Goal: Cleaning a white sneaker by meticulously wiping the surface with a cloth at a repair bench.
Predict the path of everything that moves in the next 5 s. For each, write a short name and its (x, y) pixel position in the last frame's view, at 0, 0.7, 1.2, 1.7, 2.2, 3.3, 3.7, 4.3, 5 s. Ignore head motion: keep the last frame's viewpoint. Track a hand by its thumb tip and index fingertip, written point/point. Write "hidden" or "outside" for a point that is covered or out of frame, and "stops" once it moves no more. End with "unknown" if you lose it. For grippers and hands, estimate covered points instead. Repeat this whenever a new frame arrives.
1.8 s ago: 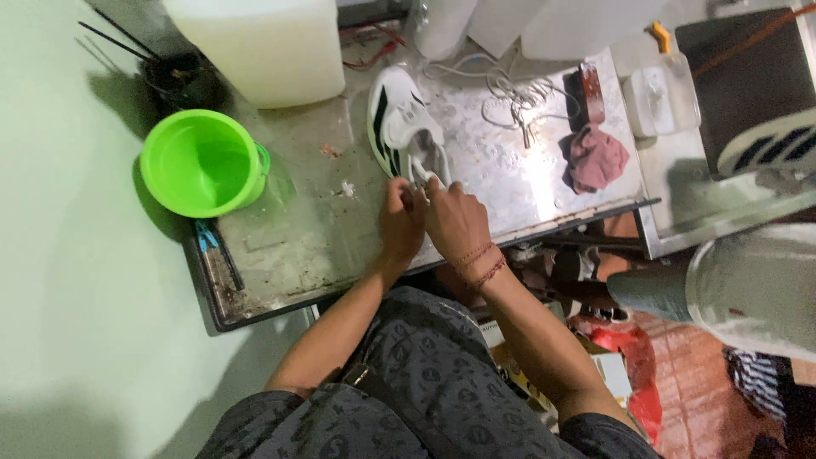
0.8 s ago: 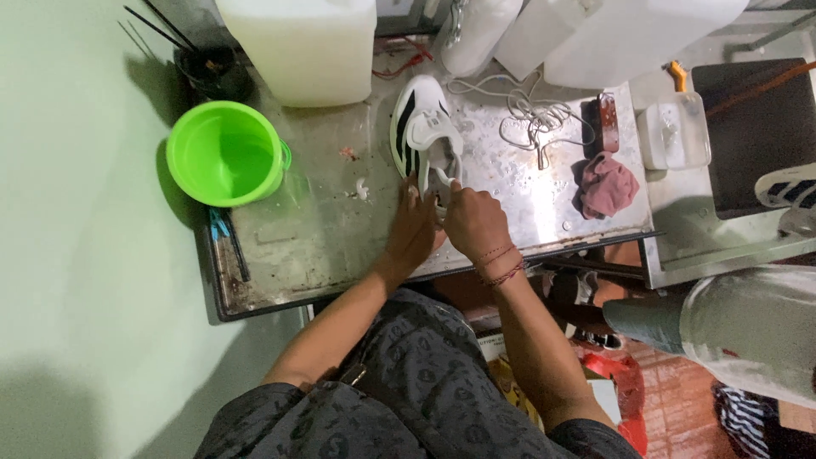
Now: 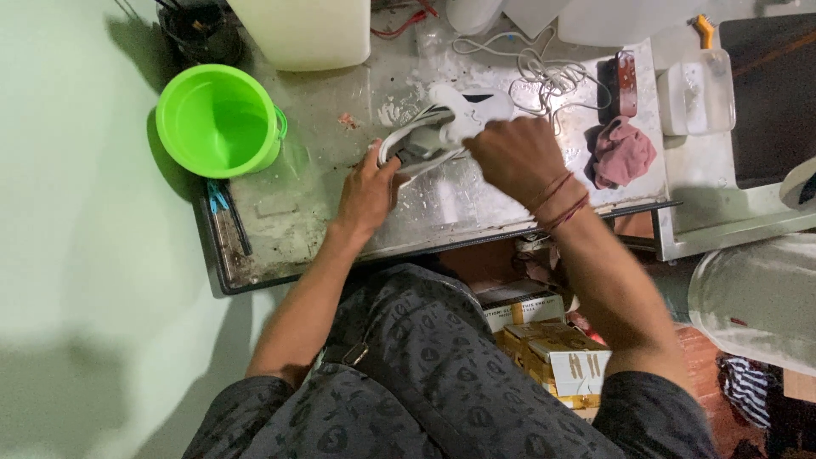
white sneaker with black stripes: (446, 128) (419, 144) (412, 139) (415, 137) (420, 141) (408, 137) stops
white long-handled scrub brush: (456, 145) (460, 166) (437, 143) (409, 122) (415, 117) (428, 129) (439, 146) (427, 147) (438, 155)
left hand: (401, 177)/(397, 166) (473, 221)/(469, 199) (499, 182)/(504, 151) (471, 128)/(469, 105) (529, 180)/(547, 144) (418, 174)/(415, 175) (401, 143)/(389, 148) (397, 143)/(401, 152) (394, 141)/(398, 146)
right hand: (486, 152)/(490, 158) (479, 183)/(482, 190) (454, 151)/(459, 160) (425, 90)/(420, 83) (429, 77)/(429, 74) (451, 149)/(442, 136) (466, 177)/(456, 165) (447, 194)/(437, 169) (456, 183)/(455, 167)

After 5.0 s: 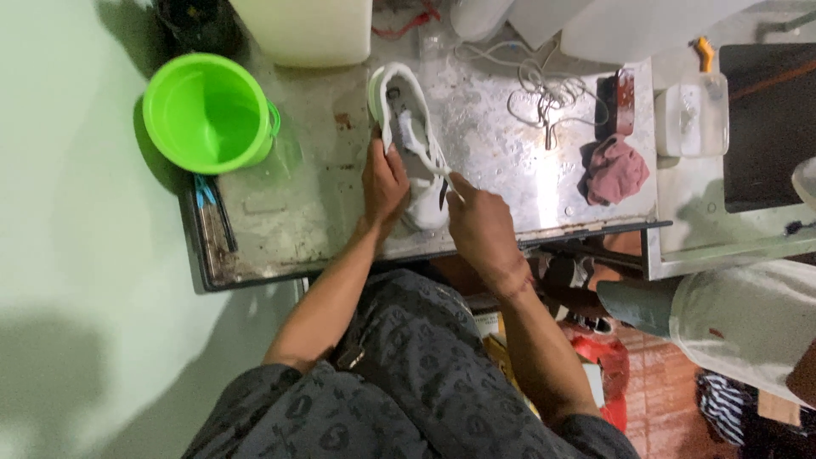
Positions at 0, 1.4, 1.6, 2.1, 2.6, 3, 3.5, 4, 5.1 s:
white sneaker with black stripes: (409, 147) (413, 153) (415, 152) (421, 138) (421, 133) (389, 133) (387, 140) stops
white long-handled scrub brush: (433, 163) (707, 128) (719, 141) (729, 170) (611, 177) (418, 163) (393, 130) (411, 168) (403, 147)
left hand: (390, 145)/(394, 150) (386, 153)/(385, 165) (388, 151)/(386, 164) (395, 138)/(392, 141) (394, 134)/(398, 141) (372, 138)/(376, 145) (375, 140)/(378, 138) (378, 142)/(383, 146) (415, 208)/(411, 172)
right hand: (450, 193)/(450, 176) (718, 149)/(717, 138) (729, 164)/(723, 154) (720, 202)/(706, 206) (606, 196)/(585, 200) (431, 198)/(428, 180) (402, 175)/(400, 156) (415, 190)/(413, 177) (403, 174)/(409, 158)

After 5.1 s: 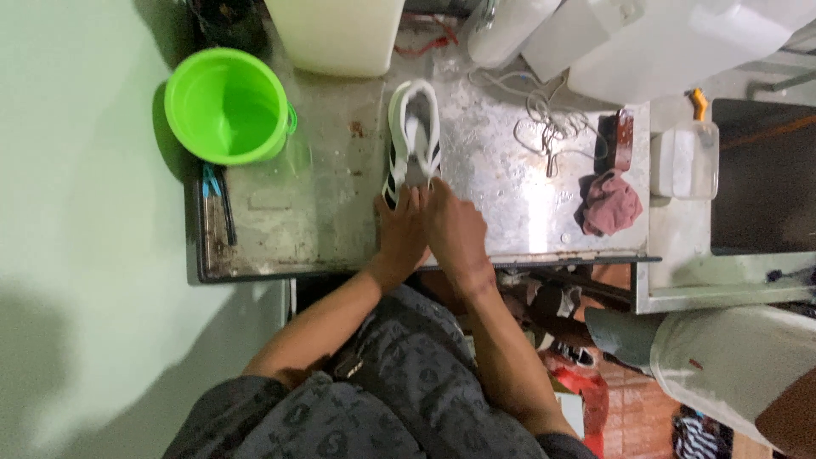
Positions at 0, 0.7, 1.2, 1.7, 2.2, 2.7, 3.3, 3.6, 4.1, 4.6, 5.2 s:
white long-handled scrub brush: (426, 168) (425, 180) (420, 143) (426, 183) (423, 142) (427, 180) (429, 165) (428, 147) (428, 151) (429, 151) (426, 137)
right hand: (424, 195)/(429, 179) (430, 202)/(432, 188) (427, 177)/(429, 163) (424, 204)/(427, 193) (422, 181)/(425, 164) (426, 205)/(429, 185) (429, 199)/(429, 178) (426, 189)/(428, 166) (425, 179)/(427, 168) (424, 197)/(429, 169) (427, 173)/(430, 154)

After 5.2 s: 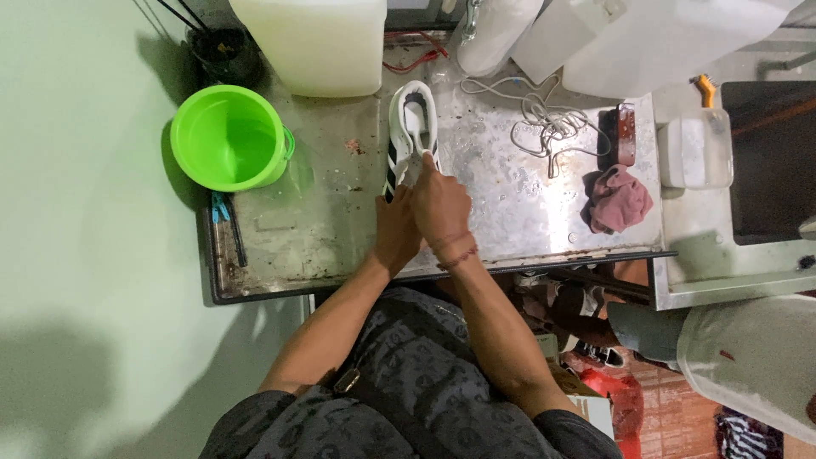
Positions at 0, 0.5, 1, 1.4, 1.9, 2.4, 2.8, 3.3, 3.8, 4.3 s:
white long-handled scrub brush: (420, 148) (432, 167) (428, 153) (427, 171) (427, 150) (427, 142) (426, 146) (427, 176) (428, 144) (429, 174)
right hand: (422, 183)/(425, 164) (432, 196)/(434, 178) (433, 185)/(433, 172) (422, 191)/(428, 182) (423, 186)/(431, 166) (425, 184)/(433, 169) (427, 186)/(432, 165) (431, 205)/(431, 190) (433, 173)/(433, 157) (434, 199)/(433, 180)

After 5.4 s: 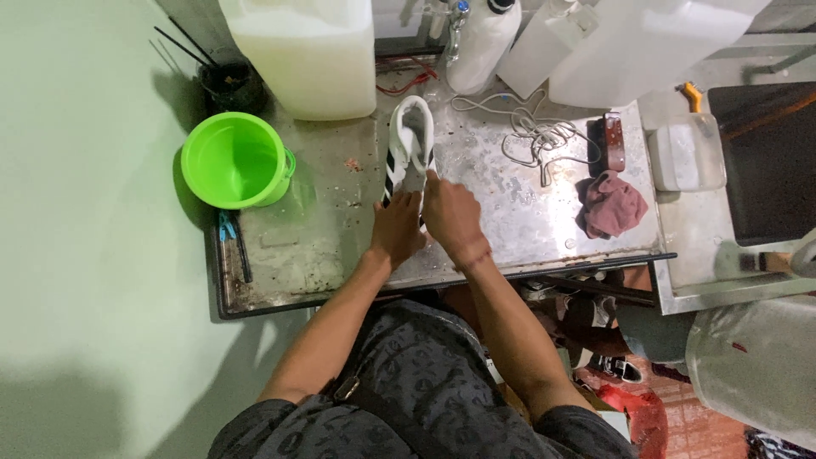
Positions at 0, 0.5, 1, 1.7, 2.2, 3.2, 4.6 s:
left hand: (420, 231)/(419, 203) (421, 225)/(419, 202) (422, 228)/(419, 202) (427, 226)/(422, 197) (400, 169)/(384, 134) (400, 171)/(396, 141) (394, 179)/(393, 165)

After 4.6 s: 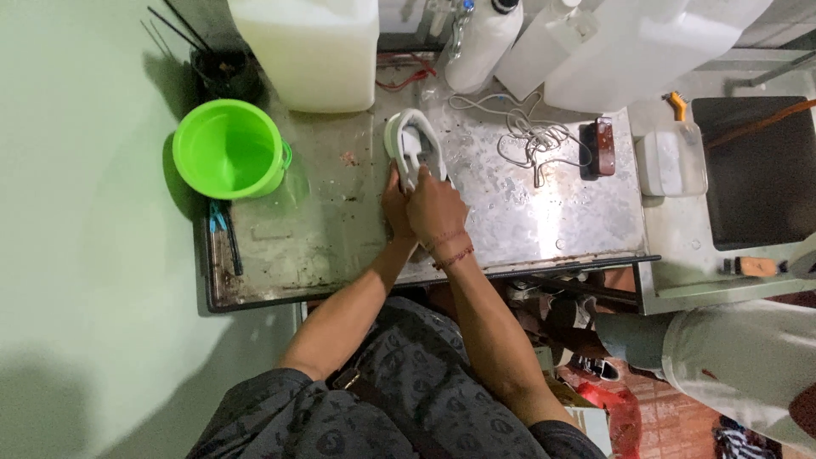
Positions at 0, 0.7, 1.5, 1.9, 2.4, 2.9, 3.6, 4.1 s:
white long-handled scrub brush: (417, 163) (429, 176) (421, 162) (420, 163) (425, 179) (427, 169) (424, 176) (425, 160)
left hand: (395, 176)/(393, 162) (391, 172)/(398, 146) (402, 181)/(399, 148) (399, 181)/(394, 147) (399, 178)/(395, 150) (403, 180)/(401, 163) (403, 184)/(397, 152) (407, 186)/(398, 151)
right hand: (415, 200)/(421, 190) (440, 209)/(439, 200) (422, 206)/(424, 198) (419, 197)/(424, 186) (424, 209)/(429, 194) (425, 207)/(427, 190) (416, 210)/(423, 196) (417, 199)/(428, 185)

